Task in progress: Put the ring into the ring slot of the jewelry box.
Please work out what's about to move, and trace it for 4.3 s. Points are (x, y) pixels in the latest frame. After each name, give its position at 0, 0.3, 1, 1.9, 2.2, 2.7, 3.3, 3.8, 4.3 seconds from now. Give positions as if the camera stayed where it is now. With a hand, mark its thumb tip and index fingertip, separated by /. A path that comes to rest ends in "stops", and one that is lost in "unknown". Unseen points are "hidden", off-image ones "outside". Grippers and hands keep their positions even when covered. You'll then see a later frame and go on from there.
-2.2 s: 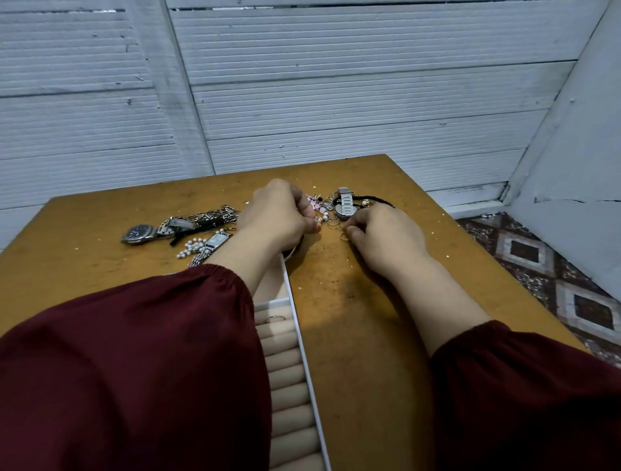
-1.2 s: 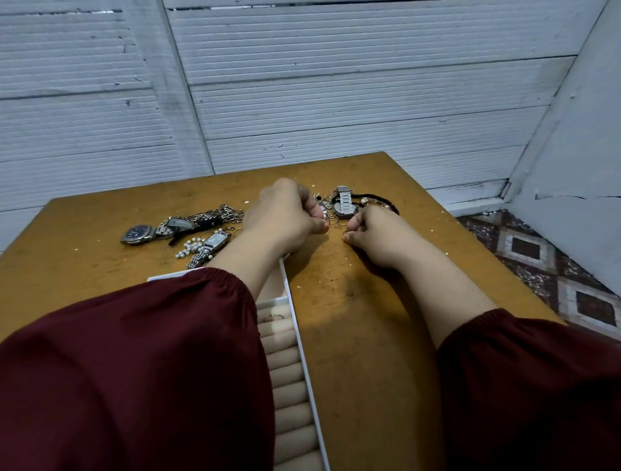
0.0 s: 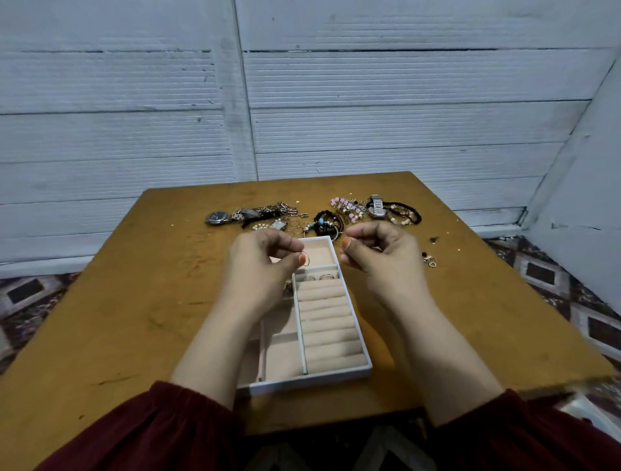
small thin gold ring: (305, 260) (311, 272) (312, 284) stops
thin gold ring: (343, 245) (337, 256) (343, 260) (344, 266) (329, 277) (324, 283) stops
left hand: (303, 256)/(302, 251) (306, 265)/(308, 265) (307, 267)/(310, 264) (295, 261)/(303, 258) (284, 261)/(291, 260) (278, 259)/(285, 256) (299, 274)/(303, 274) (307, 274)/(309, 276) (308, 272)/(310, 275)
right hand: (344, 241)/(346, 233) (343, 254)/(343, 247) (349, 260)/(349, 255) (350, 261)/(348, 260) (335, 271)/(330, 269) (333, 270)/(324, 272) (335, 274)/(324, 276) (337, 276)/(325, 278) (330, 275)/(328, 275)

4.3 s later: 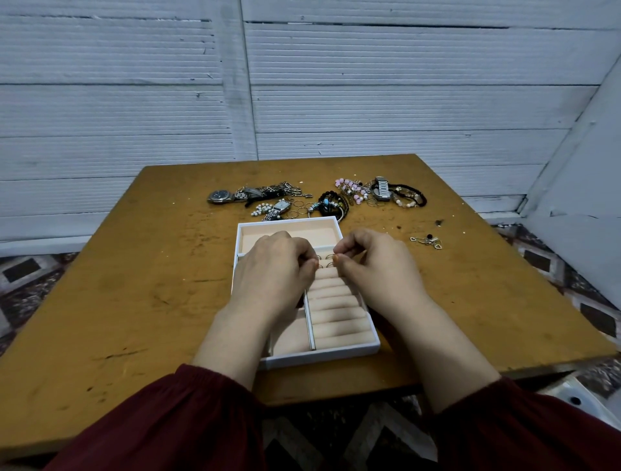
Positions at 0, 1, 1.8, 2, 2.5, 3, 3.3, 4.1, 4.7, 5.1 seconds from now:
left hand: (315, 251)/(317, 255) (304, 215)/(314, 216) (435, 207)/(441, 206) (426, 195)/(430, 194) (377, 188)/(386, 185) (336, 174)/(345, 173) (340, 178)/(344, 176) (379, 197)/(373, 187) (373, 197)/(377, 195) (376, 193)/(376, 189)
right hand: (337, 254)/(336, 254) (389, 218)/(385, 205) (500, 241)/(504, 227) (494, 238)/(496, 225) (442, 193)/(439, 184) (382, 192)/(376, 190) (379, 197)/(378, 196) (389, 205)/(387, 207) (389, 200)/(388, 199) (387, 205)/(388, 205)

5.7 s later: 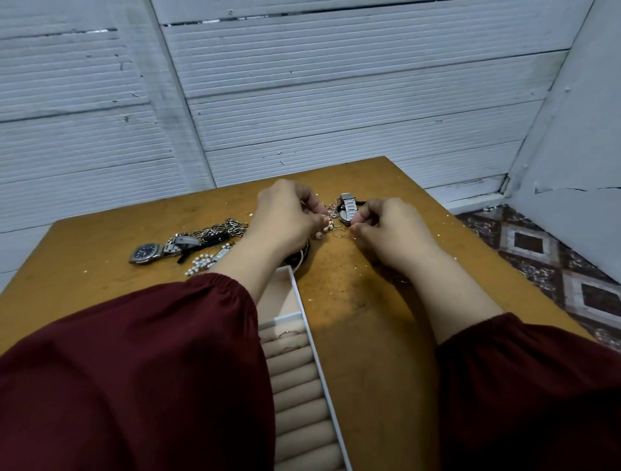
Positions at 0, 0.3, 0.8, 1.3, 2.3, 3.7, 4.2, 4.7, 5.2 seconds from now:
small thin gold ring: (328, 222) (314, 240) (262, 328) (260, 368) (268, 373) stops
thin gold ring: (347, 230) (338, 230) (315, 305) (315, 327) (317, 333) (288, 366) (289, 367) (297, 357) (291, 364)
left hand: (326, 218)/(324, 214) (313, 236)/(308, 235) (261, 325)/(254, 329) (259, 369)/(254, 371) (255, 366)/(261, 362) (208, 340)/(211, 347) (209, 342)/(212, 349) (220, 340)/(223, 348) (225, 342)/(227, 345)
right hand: (356, 226)/(352, 227) (345, 223)/(346, 224) (323, 306)/(324, 305) (322, 324)/(320, 326) (326, 332)/(326, 332) (293, 355)/(283, 352) (293, 355)/(283, 357) (298, 355)/(296, 349) (289, 360)/(288, 358)

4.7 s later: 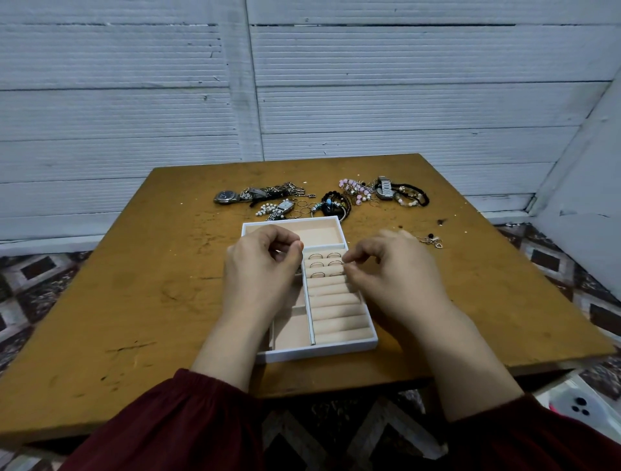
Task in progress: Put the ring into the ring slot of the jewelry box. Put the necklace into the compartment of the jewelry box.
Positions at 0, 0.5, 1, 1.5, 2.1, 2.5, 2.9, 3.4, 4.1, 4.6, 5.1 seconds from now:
pearl chain necklace with black clover: (266, 209) (266, 209) (266, 209) (266, 209) (266, 209) (266, 209) (266, 209) (266, 206) (248, 182) (237, 187) (232, 195)
left hand: (297, 240)/(300, 243) (300, 242)/(302, 243) (301, 241)/(302, 243) (302, 241)/(303, 244) (263, 199)/(264, 194) (237, 192)/(238, 188) (261, 205)/(260, 202) (257, 199)/(256, 204) (237, 160)/(238, 166) (224, 162)/(225, 164) (230, 170)/(230, 166)
right hand: (345, 260)/(344, 258) (337, 265)/(335, 266) (338, 265)/(337, 265) (337, 252)/(335, 245) (307, 192)/(303, 180) (280, 176)/(272, 171) (279, 186)/(273, 187) (284, 184)/(278, 185) (269, 197)/(266, 197) (265, 198)/(263, 199) (267, 192)/(274, 198)

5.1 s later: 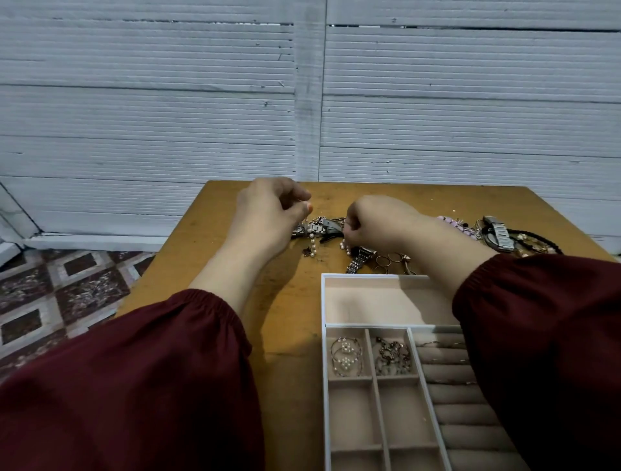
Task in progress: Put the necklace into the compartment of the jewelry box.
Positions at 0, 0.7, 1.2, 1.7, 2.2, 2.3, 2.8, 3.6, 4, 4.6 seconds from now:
pearl chain necklace with black clover: (310, 234) (315, 230) (333, 240) (365, 314) (362, 409) (355, 415) (357, 402) (363, 415) (363, 414) (351, 411)
pearl chain necklace with black clover: (345, 246) (353, 228) (385, 212) (456, 263) (477, 349) (471, 359) (465, 365) (444, 374) (440, 374) (430, 392)
left hand: (310, 201)/(311, 196) (321, 196)/(319, 183) (344, 180)/(340, 165) (387, 229)/(382, 205) (386, 334)/(384, 315) (374, 342)/(372, 324) (365, 358)/(362, 342) (368, 405)/(374, 408) (372, 397)/(366, 383) (296, 349)/(300, 324)
right hand: (347, 229)/(354, 236) (360, 197)/(359, 199) (391, 171)/(392, 171) (469, 197)/(466, 202) (481, 283)/(482, 285) (473, 288)/(478, 293) (470, 300)/(473, 307) (454, 313)/(462, 320) (450, 315)/(461, 327) (439, 340)/(447, 354)

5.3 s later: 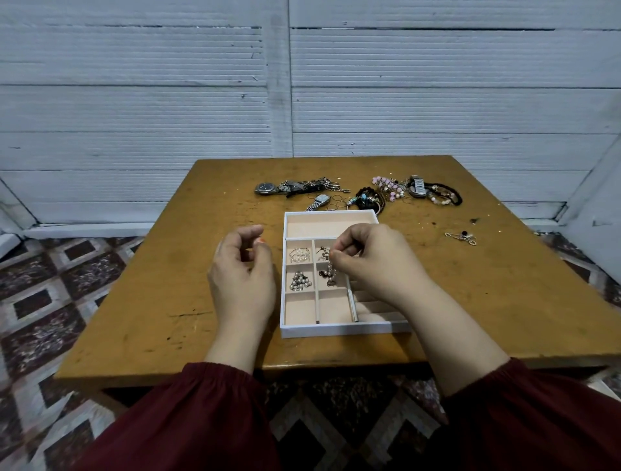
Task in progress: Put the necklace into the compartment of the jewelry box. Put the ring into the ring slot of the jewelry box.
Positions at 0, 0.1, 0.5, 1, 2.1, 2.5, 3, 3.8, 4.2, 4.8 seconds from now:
small thin gold ring: hidden hidden hidden hidden (332, 205) (332, 205) (328, 197) (320, 186) stops
left hand: (258, 241)/(263, 228) (259, 239)/(263, 228) (259, 240)/(264, 229) (260, 241)/(266, 230) (315, 196)/(323, 185) (328, 199)/(327, 193) (335, 211)/(329, 202) (319, 179)/(319, 186) (314, 183)/(312, 191) (318, 179)/(317, 185)
right hand: (333, 252)/(333, 257) (335, 259)/(334, 263) (329, 266)/(327, 266) (329, 262)/(329, 259) (355, 198)/(353, 195) (350, 182)/(348, 180) (347, 185)/(346, 184) (328, 202)/(330, 201) (329, 204)/(334, 201) (333, 183)/(338, 184)

